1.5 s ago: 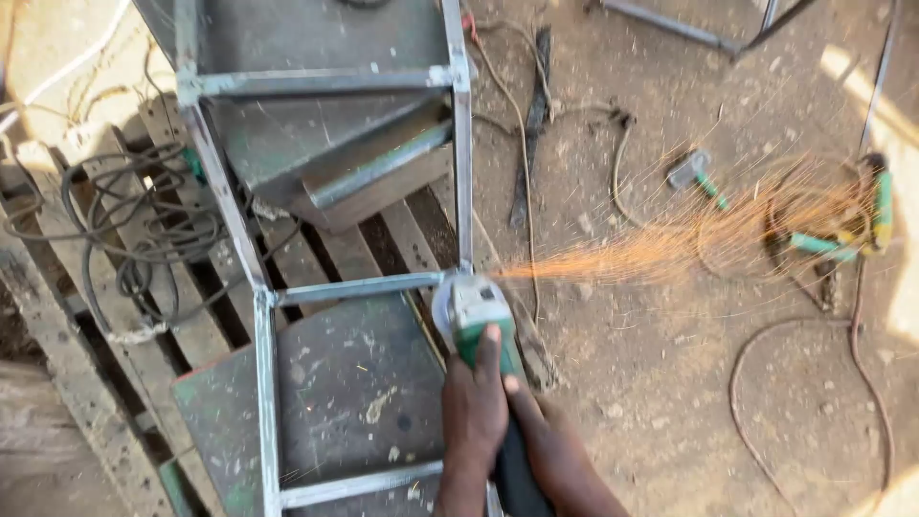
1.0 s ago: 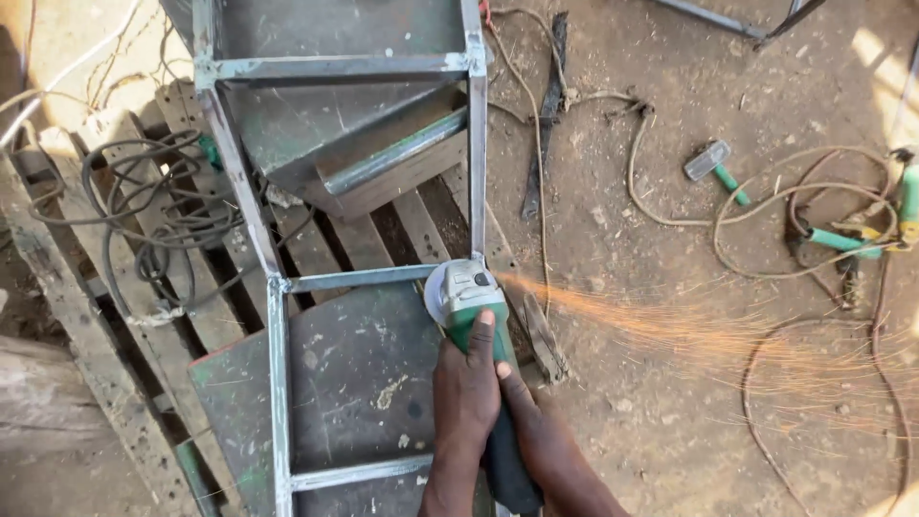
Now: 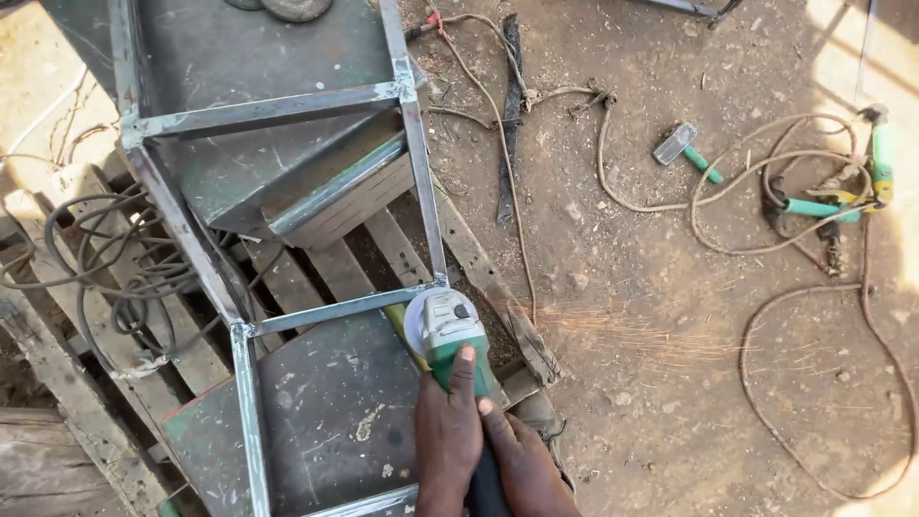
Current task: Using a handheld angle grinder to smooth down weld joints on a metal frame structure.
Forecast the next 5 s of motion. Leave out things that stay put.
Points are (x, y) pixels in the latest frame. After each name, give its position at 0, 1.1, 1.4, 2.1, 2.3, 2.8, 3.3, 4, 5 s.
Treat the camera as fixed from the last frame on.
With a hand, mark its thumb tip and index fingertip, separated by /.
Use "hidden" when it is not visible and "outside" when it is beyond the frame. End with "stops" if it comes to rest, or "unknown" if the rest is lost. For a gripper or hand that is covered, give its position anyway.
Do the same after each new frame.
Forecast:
green angle grinder: (459, 362) (430, 354) (440, 350) (464, 356) (458, 356) (455, 357) (453, 361) (468, 371) (467, 396)
left hand: (464, 347)/(464, 379) (435, 340)/(431, 375) (445, 340)/(438, 361) (468, 344)/(470, 367) (461, 346)/(464, 357) (460, 348)/(462, 358) (459, 357)/(465, 383) (473, 366)/(481, 392) (468, 384)/(477, 396)
right hand: (481, 404)/(461, 405) (456, 394)/(445, 378) (465, 392)/(450, 379) (485, 396)/(480, 425) (481, 393)/(479, 414) (481, 396)/(479, 414) (477, 410)/(464, 420) (494, 416)/(493, 430) (496, 433)/(490, 456)

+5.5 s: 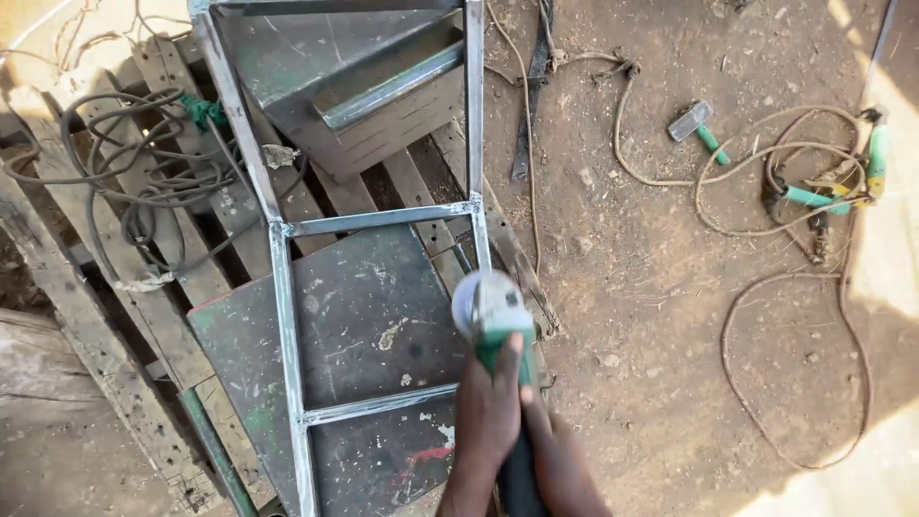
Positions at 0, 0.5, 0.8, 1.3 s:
green angle grinder: (504, 348) (524, 452) (538, 461) (556, 470)
left hand: (516, 338)/(510, 364) (537, 449)/(517, 453) (549, 462)/(526, 479) (559, 461)/(554, 477)

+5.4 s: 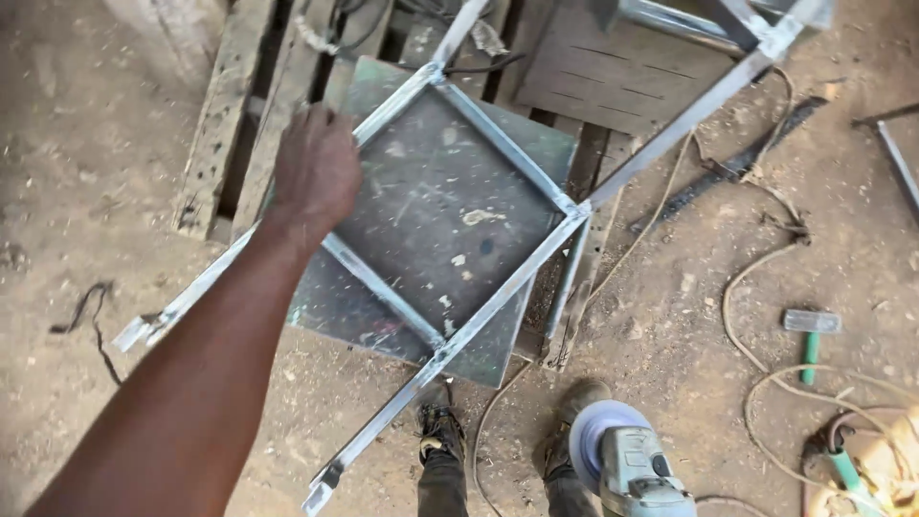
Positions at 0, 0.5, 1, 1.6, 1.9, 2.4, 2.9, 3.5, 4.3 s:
green angle grinder: hidden (506, 440) (519, 422) (524, 384) (447, 432) (388, 452) (382, 438) (366, 452) (378, 437)
left hand: (353, 143)/(346, 133) outside/(475, 488) (518, 424)/(519, 432) (553, 391)/(524, 413) (481, 431)/(459, 446) (420, 432)/(405, 451) (414, 415)/(400, 433) (398, 427)/(387, 452) (410, 419)/(394, 445)

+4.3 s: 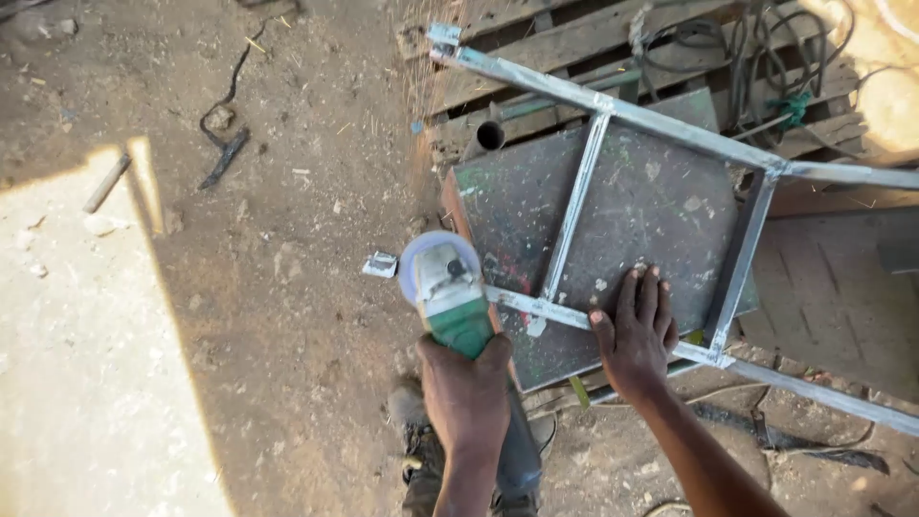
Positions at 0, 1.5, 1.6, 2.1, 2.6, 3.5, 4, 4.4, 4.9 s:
green angle grinder: (461, 327) (459, 331) (464, 331) (465, 331) (464, 335) (464, 351) (462, 348) (467, 328) (468, 329)
left hand: (504, 343)/(459, 344) (500, 345)/(453, 350) (506, 344)/(459, 348) (511, 342)/(460, 342) (510, 346)/(458, 347) (506, 365)/(459, 364) (506, 359)/(460, 360) (513, 338)/(474, 346) (508, 343)/(463, 349)

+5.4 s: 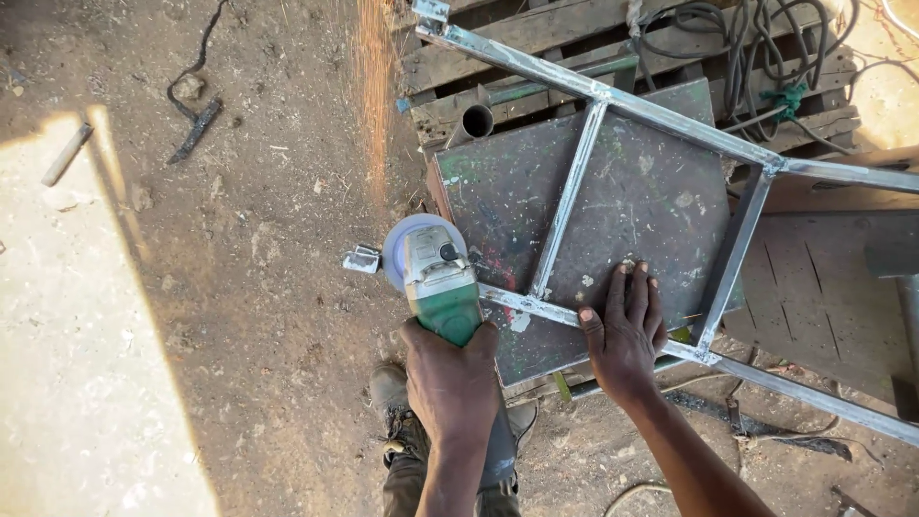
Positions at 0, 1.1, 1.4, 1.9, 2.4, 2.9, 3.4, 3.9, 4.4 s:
green angle grinder: (448, 313) (438, 346) (443, 331) (439, 348) (443, 341) (420, 362) (446, 344) (488, 358) (511, 365)
left hand: (488, 330)/(440, 335) (493, 318)/(459, 318) (508, 336)/(471, 325) (489, 365)/(450, 357) (494, 351)/(456, 345) (493, 368)/(460, 362) (498, 365)/(459, 361) (529, 375)/(491, 378) (559, 388)/(519, 381)
right hand: (589, 310)/(623, 266) (593, 300)/(629, 257) (599, 298)/(632, 254) (593, 312)/(623, 266) (598, 320)/(624, 271) (592, 317)/(618, 271) (592, 317)/(617, 271) (591, 318)/(618, 269) (635, 353)/(664, 313)

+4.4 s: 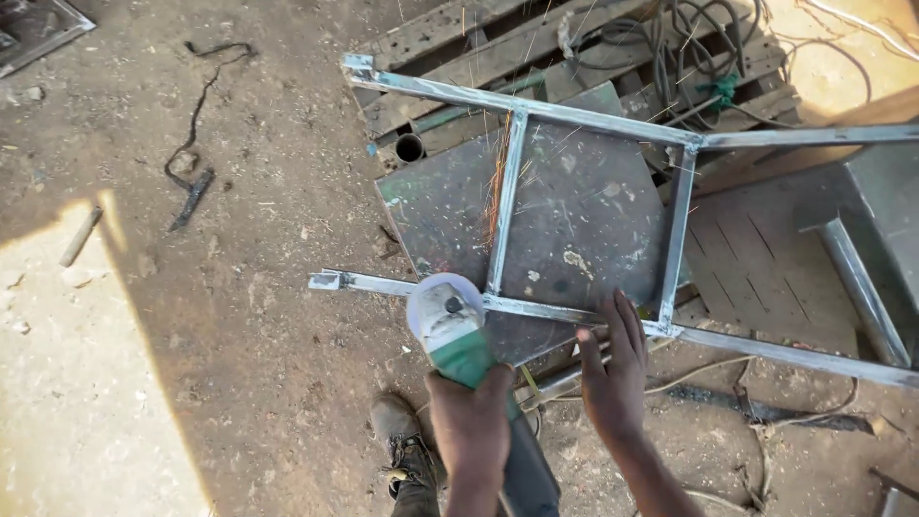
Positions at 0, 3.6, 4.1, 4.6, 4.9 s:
green angle grinder: (464, 359) (704, 415) (640, 383) (709, 408) (662, 388)
welded ladder-like metal frame: (679, 234) (775, 269) stops
left hand: (508, 374)/(475, 374) (732, 458)/(673, 405) (735, 443)/(680, 397) (722, 449)/(678, 404) (730, 436)/(685, 393)

